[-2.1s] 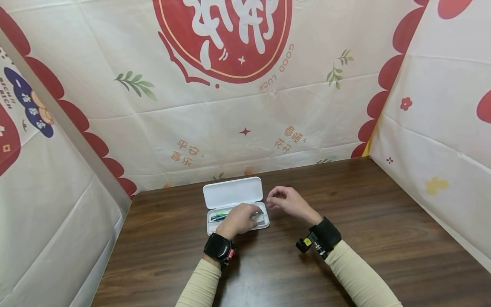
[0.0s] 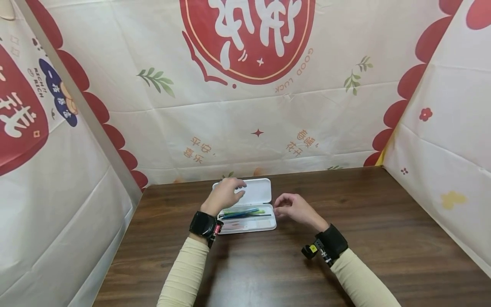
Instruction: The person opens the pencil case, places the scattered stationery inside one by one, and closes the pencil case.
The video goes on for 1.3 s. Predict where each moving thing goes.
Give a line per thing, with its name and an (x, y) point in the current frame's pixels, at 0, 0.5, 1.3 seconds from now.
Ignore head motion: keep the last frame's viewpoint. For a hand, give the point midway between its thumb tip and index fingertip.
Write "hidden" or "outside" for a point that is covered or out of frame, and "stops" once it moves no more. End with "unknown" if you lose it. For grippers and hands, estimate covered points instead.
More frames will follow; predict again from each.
right hand: (283, 209) (284, 216) (282, 222)

